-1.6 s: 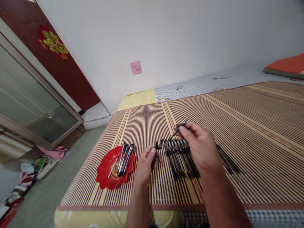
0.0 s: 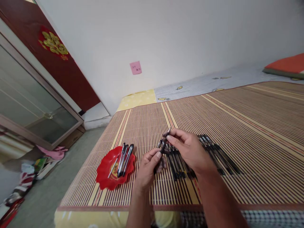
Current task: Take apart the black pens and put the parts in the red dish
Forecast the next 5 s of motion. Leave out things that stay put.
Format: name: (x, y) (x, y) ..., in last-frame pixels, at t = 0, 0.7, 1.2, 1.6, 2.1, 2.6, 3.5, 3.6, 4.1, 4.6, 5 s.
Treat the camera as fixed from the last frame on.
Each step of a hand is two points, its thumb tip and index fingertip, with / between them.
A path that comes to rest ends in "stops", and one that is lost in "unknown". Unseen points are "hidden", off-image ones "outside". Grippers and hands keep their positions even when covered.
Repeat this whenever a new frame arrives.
black pen barrel: (159, 158) (156, 158) (157, 158) (157, 158) (157, 159) (158, 159) (158, 159) (158, 159) (159, 159) (159, 157) (148, 150)
pen refill with silver tip: (166, 136) (159, 142) hidden hidden hidden hidden hidden hidden hidden hidden hidden
left hand: (162, 152)/(165, 152) (156, 150)/(161, 151) (159, 151)/(162, 152) (159, 150)/(162, 152) (160, 150)/(163, 153) (160, 150)/(163, 152) (160, 150)/(163, 152) (161, 151)/(163, 151) (160, 150)/(163, 152) (161, 149)/(164, 151) (154, 148)/(152, 150)
right hand: (166, 136)/(164, 138) (163, 139)/(157, 135) (161, 143)/(160, 142) (162, 142)/(158, 140) (162, 142)/(158, 140) (161, 142)/(160, 141) (162, 141)/(160, 140) (162, 141)/(160, 141) (163, 140)/(160, 142) (163, 139)/(162, 143) (167, 136)/(162, 133)

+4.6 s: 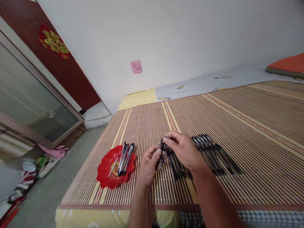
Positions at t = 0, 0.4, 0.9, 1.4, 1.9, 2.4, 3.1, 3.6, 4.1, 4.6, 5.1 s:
black pen barrel: (159, 156) (148, 149) (140, 146) (137, 146) (143, 150) (156, 153) (157, 151) (155, 155) stops
black pen cap: hidden (160, 145) (159, 147) (157, 148) (150, 145) (172, 128) (163, 135) (161, 137) stops
left hand: (162, 149)/(164, 150) (155, 148)/(152, 150) (147, 145)/(145, 150) (144, 144)/(144, 149) (145, 143)/(150, 151) (158, 148)/(162, 150) (160, 152)/(159, 149) (158, 151)/(158, 148) (159, 151)/(159, 147) stops
right hand: (163, 139)/(162, 142) (168, 135)/(163, 132) (158, 152)/(155, 152) (161, 150)/(156, 149) (157, 154)/(152, 150) (168, 131)/(169, 128) (161, 138)/(160, 135) (159, 142)/(157, 139) (159, 143)/(158, 143) stops

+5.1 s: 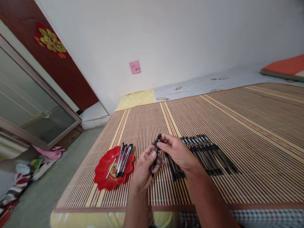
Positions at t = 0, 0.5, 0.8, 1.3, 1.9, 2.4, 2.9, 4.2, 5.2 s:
black pen barrel: (155, 156) (155, 155) (156, 154) (147, 151) (113, 156) (117, 159) stops
black pen cap: (158, 139) (158, 138) (160, 138) (148, 139) (115, 147) (120, 149) stops
black pen barrel: hidden hidden hidden (170, 166) (170, 166) (170, 166) (170, 166) (159, 155) (161, 157)
left hand: (157, 152)/(159, 147) (157, 151)/(158, 148) (159, 151)/(159, 149) (149, 148)/(150, 148) (115, 152)/(115, 151) (116, 153)/(116, 152) unknown
right hand: (156, 143)/(157, 145) (156, 143)/(158, 145) (157, 142)/(159, 145) (159, 137)/(158, 139) (168, 132)/(165, 134) (168, 131)/(165, 134) (200, 119)/(197, 123) (175, 135)/(170, 135) (167, 149)/(162, 152)

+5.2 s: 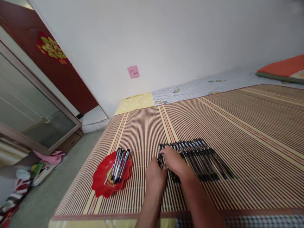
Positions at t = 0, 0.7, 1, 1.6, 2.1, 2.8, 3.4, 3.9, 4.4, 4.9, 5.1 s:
black pen barrel: (159, 162) (157, 163) (155, 163) (144, 162) (147, 165) (147, 165) (152, 165) (152, 166) (156, 165) (160, 160) (160, 161)
pen refill with silver tip: hidden (160, 157) (159, 157) (155, 160) (158, 156) (157, 154) (162, 148) (163, 149) (175, 140) stops
left hand: (163, 166)/(160, 163) (159, 166)/(158, 166) (158, 165)/(158, 167) (154, 160)/(151, 165) (157, 161)/(154, 161) (158, 157)/(154, 159) (162, 158)/(157, 162) (164, 157)/(158, 162) (157, 154)/(163, 155) (165, 158)/(168, 153) (164, 158)/(167, 152)
right hand: (164, 154)/(160, 156) (164, 154)/(160, 156) (163, 154)/(159, 157) (159, 153)/(158, 150) (159, 152)/(160, 147) (158, 144)/(159, 147) (165, 139)/(164, 140) (165, 141)/(165, 140) (181, 130)/(183, 131) (183, 128)/(185, 130) (184, 127)/(185, 129)

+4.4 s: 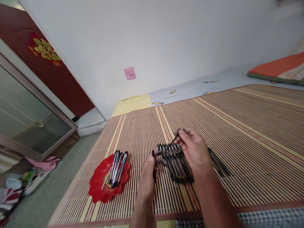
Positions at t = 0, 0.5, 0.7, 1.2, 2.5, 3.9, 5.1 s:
black pen barrel: (154, 167) (158, 162) (158, 162) (156, 162) (159, 170) stops
pen refill with silver tip: (173, 141) (174, 139) (174, 139) (173, 140) (159, 151) hidden hidden
left hand: (155, 156)/(161, 157) (163, 159)/(166, 154) (162, 160)/(165, 153) (162, 160)/(164, 153) (159, 160)/(161, 158) (160, 158)/(160, 157) (162, 158)/(161, 158)
right hand: (178, 130)/(180, 132) (180, 128)/(182, 130) (180, 128)/(182, 130) (177, 130)/(178, 130) (160, 151)/(155, 151) (159, 147)/(156, 147) (160, 144)/(157, 147)

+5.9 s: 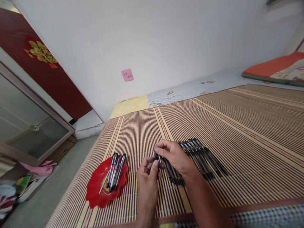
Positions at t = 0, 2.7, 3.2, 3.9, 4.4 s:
black pen barrel: (156, 161) hidden hidden outside outside
right hand: (154, 149)/(157, 151) outside outside outside outside

